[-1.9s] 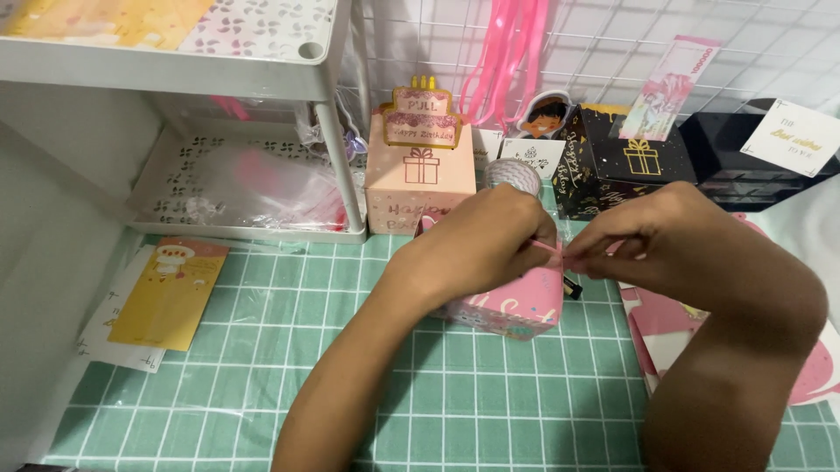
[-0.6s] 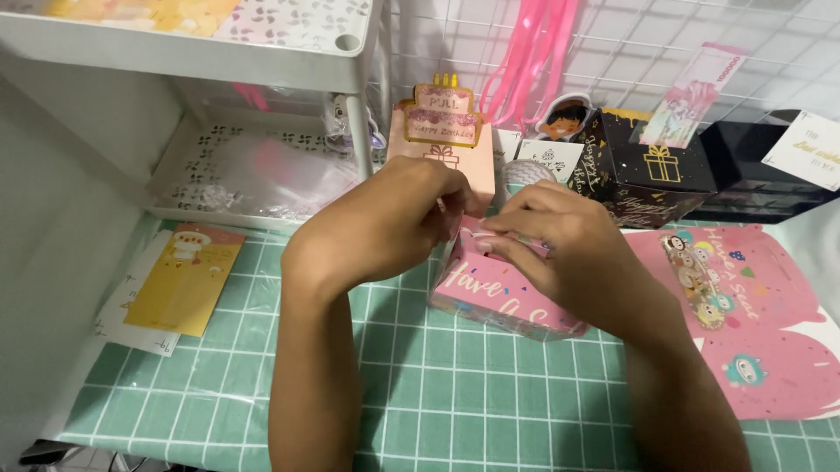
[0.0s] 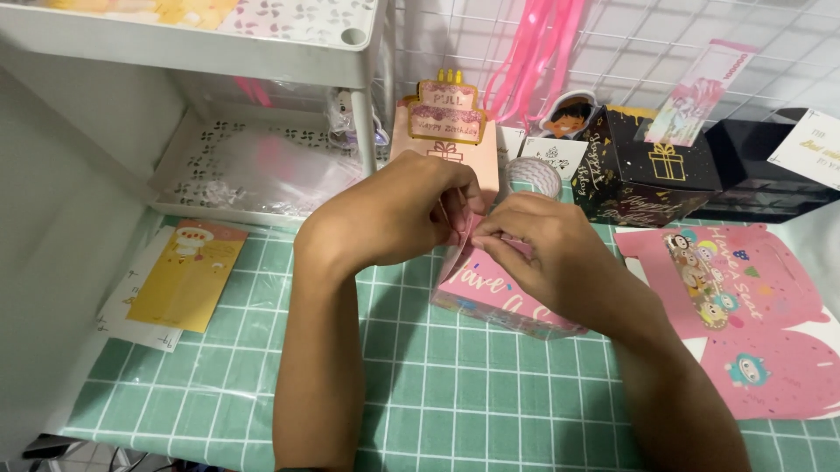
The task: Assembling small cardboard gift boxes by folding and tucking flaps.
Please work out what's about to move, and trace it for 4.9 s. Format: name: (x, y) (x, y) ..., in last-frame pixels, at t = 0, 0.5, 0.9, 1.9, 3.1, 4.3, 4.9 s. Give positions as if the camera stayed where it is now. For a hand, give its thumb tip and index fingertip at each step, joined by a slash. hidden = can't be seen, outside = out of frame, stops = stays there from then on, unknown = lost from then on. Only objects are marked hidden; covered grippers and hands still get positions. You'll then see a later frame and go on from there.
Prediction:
pink cardboard gift box: (507, 281) (509, 281) (514, 281) (513, 271) (499, 274) outside outside
left hand: (443, 229)/(465, 235) (436, 223)/(468, 225) (442, 228)/(456, 224) (442, 230)/(461, 220) (432, 333)/(433, 280) outside outside
right hand: (476, 246)/(479, 240) (478, 239)/(481, 242) (486, 256)/(494, 236) (545, 254)/(553, 255) (541, 355)/(578, 238) outside outside

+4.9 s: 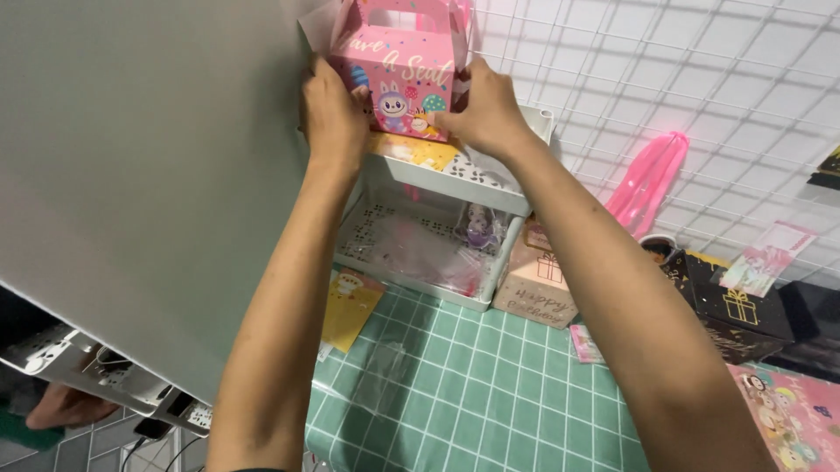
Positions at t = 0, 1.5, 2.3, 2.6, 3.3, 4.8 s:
pink cardboard gift box: (398, 73) (489, 103) stops
pink cardboard gift box: (787, 420) (787, 420) (787, 420) outside outside (747, 243)
left hand: (355, 91)/(337, 79) (814, 408)/(796, 400) (805, 446)/(779, 388) (794, 447)/(776, 389) outside/(801, 374) (677, 205)/(675, 195)
right hand: (427, 119)/(455, 83) outside outside outside outside (809, 287)/(838, 251)

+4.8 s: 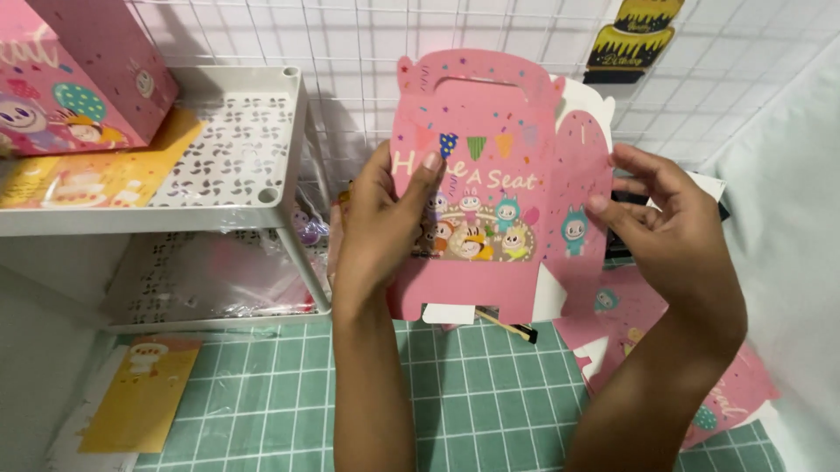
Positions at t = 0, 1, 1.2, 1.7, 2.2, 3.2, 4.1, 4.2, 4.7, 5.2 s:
pink cardboard gift box: (501, 190) (510, 224) (535, 242) (519, 253) (569, 304) (585, 416) (488, 332) (497, 338) (509, 325) (510, 326)
left hand: (436, 155)/(441, 139) (447, 195)/(389, 142) (502, 270)/(412, 142) (527, 345)/(570, 240) (558, 314)/(548, 226) (571, 359)/(530, 323) (471, 272)/(416, 279) (477, 283)/(417, 284) (484, 304)/(421, 314) (476, 312)/(430, 275)
right hand: (594, 201)/(613, 151) (581, 280)/(591, 174) (595, 295)/(596, 188) (574, 283)/(560, 202) (641, 285)/(592, 193) (639, 298)/(653, 267) (579, 319)/(549, 236) (571, 341)/(553, 272) (578, 332)/(572, 305) (593, 352)/(594, 307)

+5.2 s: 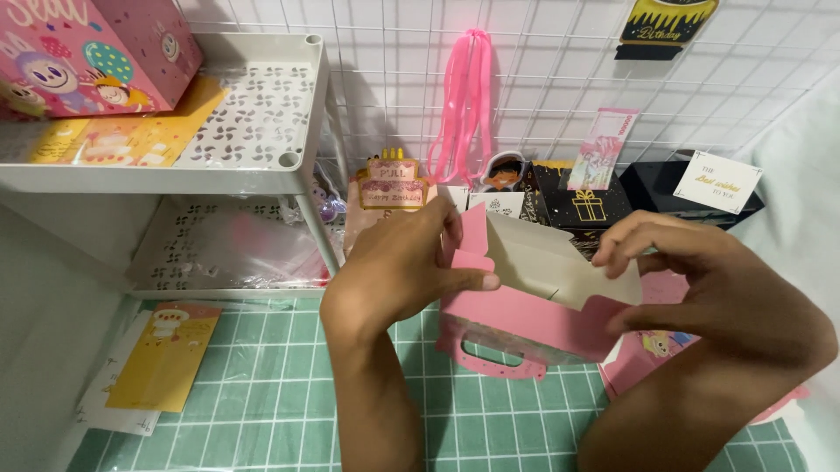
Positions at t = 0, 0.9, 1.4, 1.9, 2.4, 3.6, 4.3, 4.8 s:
pink cardboard gift box: (532, 295) (532, 288) (528, 289) (523, 289) (507, 292) (517, 292) (505, 293) (506, 292)
left hand: (493, 288)/(448, 249) (485, 224)/(445, 237) (491, 237)/(465, 253) (470, 229)/(449, 252) (478, 240)/(461, 258) (467, 281)/(445, 285) (472, 252)/(488, 252) (468, 241)/(460, 263)
right hand: (614, 335)/(617, 288) (626, 290)/(616, 301) (582, 274)/(583, 277) (590, 301)/(588, 287) (516, 357)/(521, 291) (558, 351)/(580, 258) (530, 344)/(527, 335) (475, 384)/(485, 297)

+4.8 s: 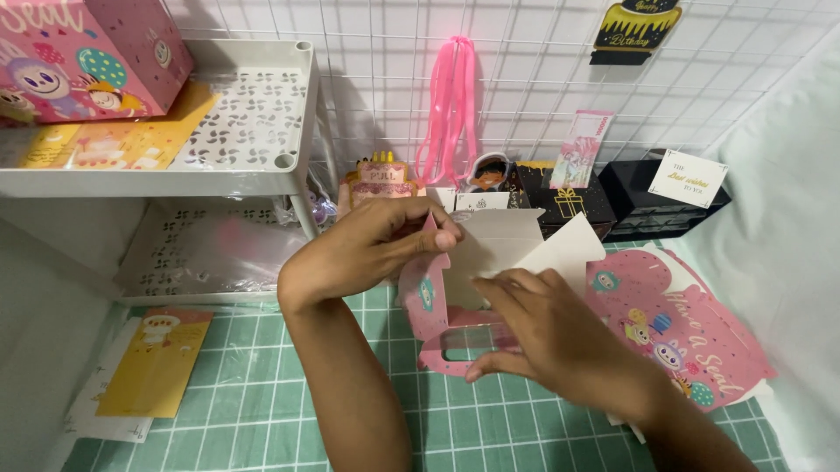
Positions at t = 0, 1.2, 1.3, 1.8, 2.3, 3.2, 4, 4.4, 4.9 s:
pink cardboard gift box: (492, 282) (485, 294) (489, 290) (491, 288) (490, 289) (463, 281) stops
left hand: (455, 233)/(448, 255) (477, 268)/(458, 260) (481, 261)/(458, 252) (487, 253)/(465, 237) (464, 254)/(480, 237) (422, 251)/(443, 263) (418, 254)/(417, 278) (417, 267)/(413, 293) (433, 280)/(433, 288)
right hand: (466, 372)/(473, 289) (476, 314)/(497, 306) (475, 306)/(504, 299) (481, 300)/(516, 257) (476, 300)/(509, 268) (453, 297)/(442, 231) (452, 312)/(462, 278) (456, 311)/(466, 286) (455, 301)/(468, 284)

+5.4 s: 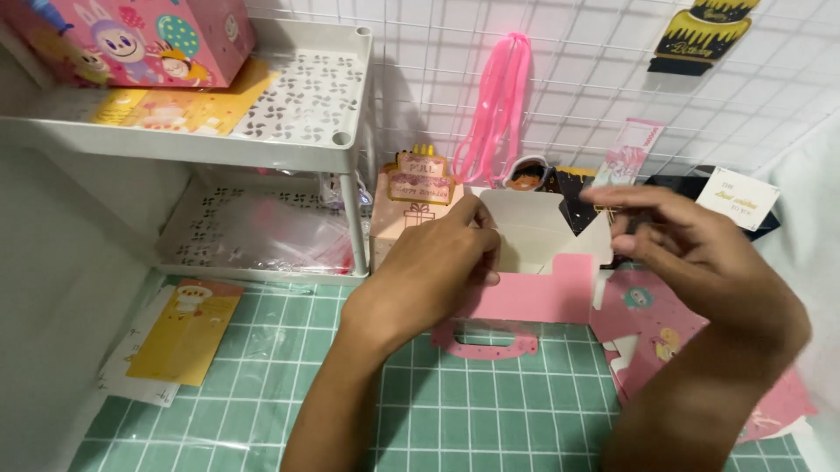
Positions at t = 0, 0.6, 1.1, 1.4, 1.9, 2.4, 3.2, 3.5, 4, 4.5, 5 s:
pink cardboard gift box: (528, 275) (525, 274) (527, 277) (531, 278) (529, 276) (530, 288) (544, 312) (544, 313) (542, 303) (547, 270) (553, 281)
left hand: (474, 270)/(470, 279) (491, 269)/(480, 264) (461, 270)/(489, 259) (466, 271)/(484, 273) (478, 266)/(477, 269) (524, 352)/(478, 252) (509, 396)/(519, 257) (509, 410)/(515, 267) (497, 379)/(522, 229) (496, 349)/(531, 192) (487, 364)/(523, 168)
right hand: (620, 242)/(596, 201) (549, 251)/(563, 212) (525, 267)/(535, 241) (558, 279)/(551, 248) (552, 250)/(543, 212) (576, 250)/(587, 250) (584, 335)/(566, 276) (589, 319)/(562, 243) (590, 295)/(588, 218) (580, 291)/(592, 223) (607, 248)/(638, 192)

